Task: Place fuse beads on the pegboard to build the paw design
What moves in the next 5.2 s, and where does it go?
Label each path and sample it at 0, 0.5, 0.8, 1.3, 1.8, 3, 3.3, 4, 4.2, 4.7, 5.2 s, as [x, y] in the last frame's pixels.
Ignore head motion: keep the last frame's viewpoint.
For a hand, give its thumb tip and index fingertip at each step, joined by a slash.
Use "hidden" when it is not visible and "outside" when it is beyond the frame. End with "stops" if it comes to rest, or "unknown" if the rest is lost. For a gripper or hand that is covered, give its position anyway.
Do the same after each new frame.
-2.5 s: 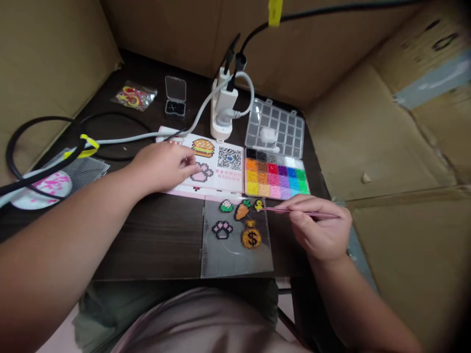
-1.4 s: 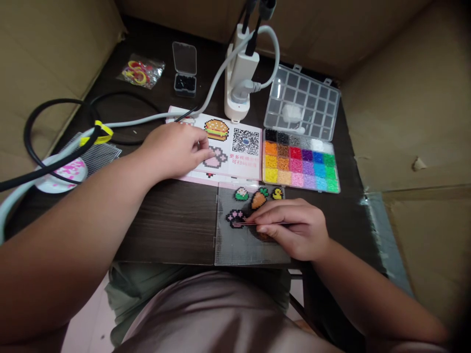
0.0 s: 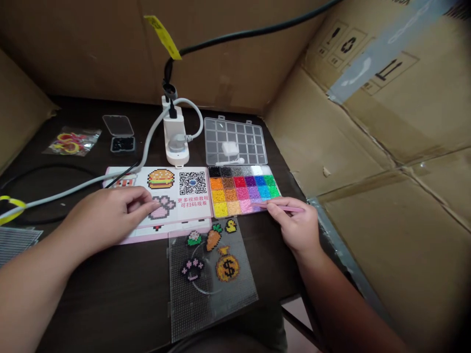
pink tweezers: [278, 207] [277, 206] [278, 204] [277, 205] [280, 205] [215, 271] [216, 270] [216, 268] [216, 267] [214, 271] [218, 267]
right hand: [264, 203]/[266, 205] [264, 200]/[265, 204] [268, 200]/[268, 204] [266, 200]/[266, 205] [269, 199]/[269, 203] [203, 276]/[199, 282] [204, 274]/[200, 281] [205, 271]/[202, 278] [206, 271]/[203, 278] [203, 274]/[198, 283] [209, 270]/[204, 277]

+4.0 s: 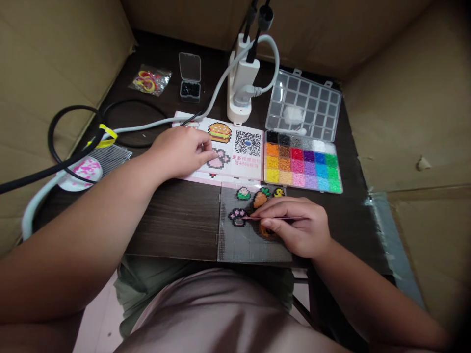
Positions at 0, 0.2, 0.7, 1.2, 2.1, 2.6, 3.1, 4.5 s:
pink tweezers: [270, 219] [271, 217] [270, 219] [272, 218] [337, 184] [339, 182] [340, 181] [269, 218]
right hand: [258, 218]/[255, 222] [259, 218]/[257, 222] [258, 219]/[254, 224] [260, 219]/[257, 222] [320, 177]/[319, 181] [324, 174]/[322, 178] [321, 172]/[319, 178] [255, 219]/[253, 226]

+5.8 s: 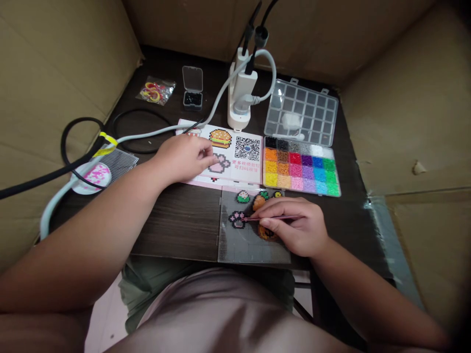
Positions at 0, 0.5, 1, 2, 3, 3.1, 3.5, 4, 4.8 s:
pink tweezers: [271, 218] [271, 219] [271, 218] [270, 218] [269, 220] [268, 219] [269, 219] [340, 195] [336, 189]
right hand: [258, 218]/[256, 223] [257, 219]/[255, 224] [257, 217]/[254, 222] [255, 218]/[252, 224] [255, 219]/[253, 224] [255, 219]/[253, 224] [255, 218]/[252, 224] [317, 188]/[319, 190] [322, 183]/[319, 186]

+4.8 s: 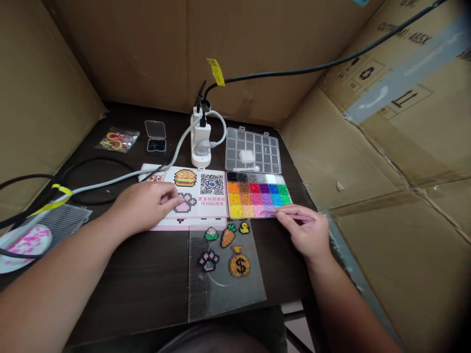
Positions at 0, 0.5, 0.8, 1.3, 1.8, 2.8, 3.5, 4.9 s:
pink tweezers: [288, 215] [291, 212] [288, 211] [286, 211] [293, 211] [239, 257] [238, 257] [287, 215]
right hand: [277, 211]/[276, 213] [277, 206]/[278, 208] [275, 206]/[275, 209] [274, 207]/[274, 209] [278, 206]/[279, 208] [226, 261]/[225, 268] [225, 261]/[223, 267] [273, 209]/[276, 212]

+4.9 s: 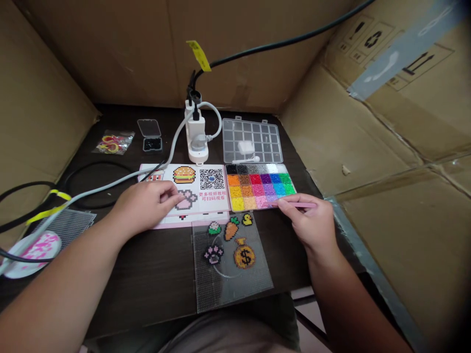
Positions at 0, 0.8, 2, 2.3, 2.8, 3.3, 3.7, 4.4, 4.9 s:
pink tweezers: [290, 204] [294, 203] [241, 249] [242, 249] [241, 249] [242, 248] [302, 201] [291, 203] [296, 201]
right hand: [275, 198]/[279, 202] [277, 197]/[280, 200] [229, 255]/[228, 260] [229, 253]/[229, 260] [228, 253]/[228, 259] [230, 253]/[230, 257] [287, 194]/[287, 196] [280, 198]/[281, 201] [282, 196]/[283, 199]

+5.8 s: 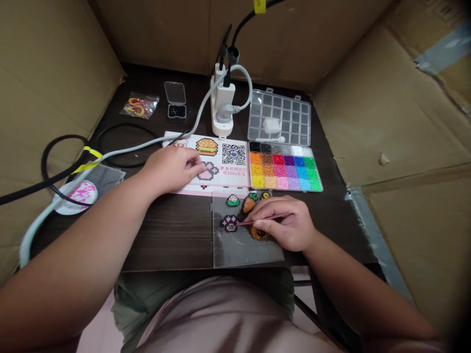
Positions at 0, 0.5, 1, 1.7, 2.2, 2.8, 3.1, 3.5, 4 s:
pink tweezers: [263, 219] [264, 221] [289, 204] [314, 184] [318, 185] [314, 185] [318, 184] [289, 198] [264, 217]
right hand: [250, 222]/[252, 228] [250, 224]/[251, 229] [277, 200]/[277, 205] [301, 178]/[300, 181] [305, 177]/[303, 182] [300, 178]/[299, 181] [303, 177]/[303, 180] [278, 195]/[279, 199] [250, 219]/[252, 224]

